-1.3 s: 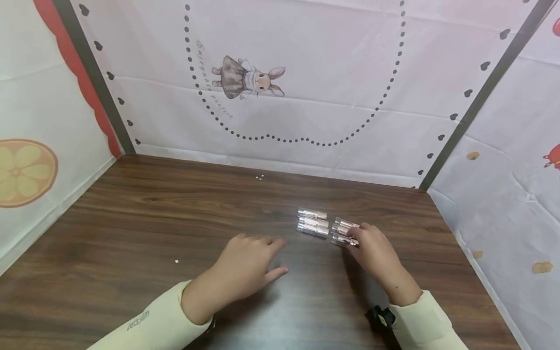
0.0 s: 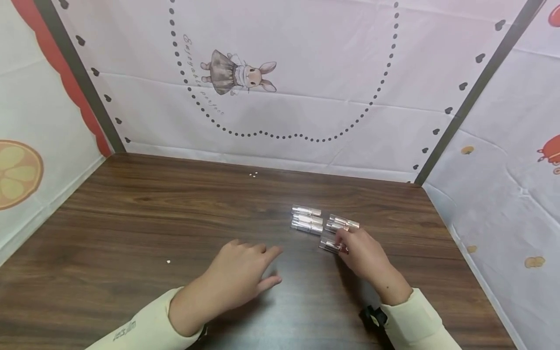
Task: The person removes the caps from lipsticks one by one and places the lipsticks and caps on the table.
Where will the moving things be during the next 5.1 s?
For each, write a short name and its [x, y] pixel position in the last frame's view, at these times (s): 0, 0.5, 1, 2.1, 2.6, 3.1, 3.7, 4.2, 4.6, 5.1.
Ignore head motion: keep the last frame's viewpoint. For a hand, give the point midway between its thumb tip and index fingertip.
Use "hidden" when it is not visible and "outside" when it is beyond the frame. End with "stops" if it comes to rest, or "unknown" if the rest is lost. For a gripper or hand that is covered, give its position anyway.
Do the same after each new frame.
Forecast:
rose-gold lipstick tube: [336, 247] [329, 252] [308, 260] [301, 270] [300, 271] stops
clear lipstick cap: [326, 243] [321, 250] [297, 257] [287, 270] [286, 271] stops
left hand: [270, 264] [271, 266] [276, 263] [275, 270] stops
right hand: [328, 247] [322, 252] [301, 262] [288, 272] [286, 270] [287, 275] stops

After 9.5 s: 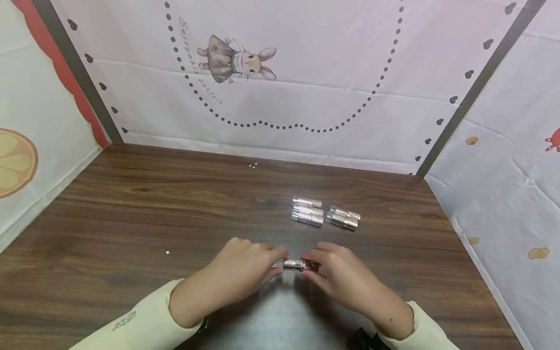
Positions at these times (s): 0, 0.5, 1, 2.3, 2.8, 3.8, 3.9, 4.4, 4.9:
rose-gold lipstick tube: [301, 264] [306, 259] [297, 247] [291, 242] stops
clear lipstick cap: [283, 263] [280, 257] [273, 242] [275, 243] stops
left hand: [273, 263] [266, 254] [265, 246] stops
right hand: [291, 270] [295, 261] [285, 251] [279, 249] [281, 247] [298, 226] [301, 222] [301, 227] [301, 228]

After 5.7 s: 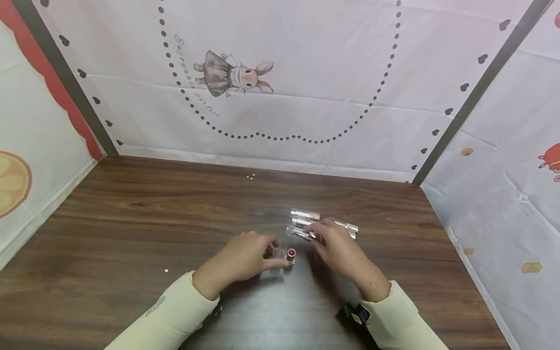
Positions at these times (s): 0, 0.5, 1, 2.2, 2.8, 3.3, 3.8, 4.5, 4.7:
rose-gold lipstick tube: [304, 234] [300, 242] [302, 249] [299, 246] [299, 244] [300, 243] [301, 239] [296, 237] [294, 239]
clear lipstick cap: [293, 231] [288, 240] [287, 248] [286, 246] [285, 243] [284, 242] [277, 239] [270, 237] [270, 236]
left hand: [271, 256] [279, 242] [279, 248] [278, 246] [277, 244] [273, 242] [267, 237] [263, 237] [263, 240]
right hand: [296, 235] [289, 243] [287, 247] [289, 246] [289, 244] [291, 242] [292, 239] [288, 243] [286, 245]

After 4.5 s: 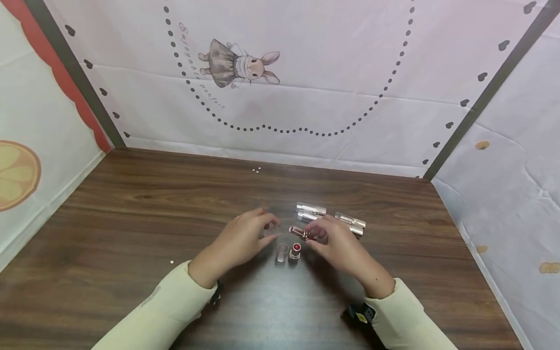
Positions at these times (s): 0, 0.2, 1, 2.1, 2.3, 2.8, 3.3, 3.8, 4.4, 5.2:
rose-gold lipstick tube: [353, 229] [353, 229] [353, 229] [353, 229] [353, 229] [351, 228] [349, 227] [348, 227] [347, 231] [342, 249]
clear lipstick cap: [340, 225] [340, 225] [340, 225] [340, 225] [340, 225] [339, 224] [338, 224] [339, 224] [337, 227] [329, 243]
left hand: [267, 232] [268, 234] [266, 241] [269, 236] [270, 235] [269, 234] [268, 233] [271, 235] [272, 246] [276, 270]
right hand: [293, 237] [292, 240] [285, 245] [286, 241] [286, 241] [314, 226] [336, 225] [338, 231] [338, 234] [332, 252]

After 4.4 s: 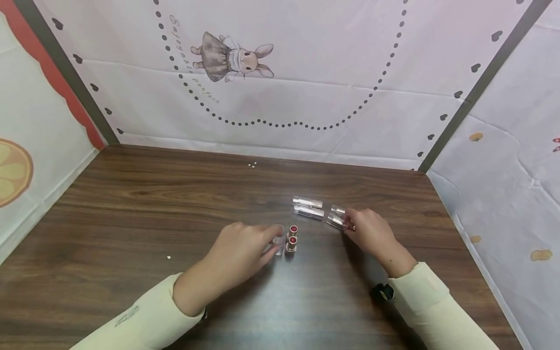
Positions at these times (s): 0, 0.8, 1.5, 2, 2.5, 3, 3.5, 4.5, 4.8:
rose-gold lipstick tube: [343, 225] [338, 242] [307, 260] [298, 266] [294, 265] [293, 266] stops
clear lipstick cap: [333, 221] [325, 237] [291, 259] [283, 264] [280, 265] [280, 266] stops
left hand: [268, 241] [272, 264] [279, 260] [276, 263] [272, 265] stops
right hand: [334, 227] [328, 245] [298, 264] [287, 269] [285, 266] [284, 268] stops

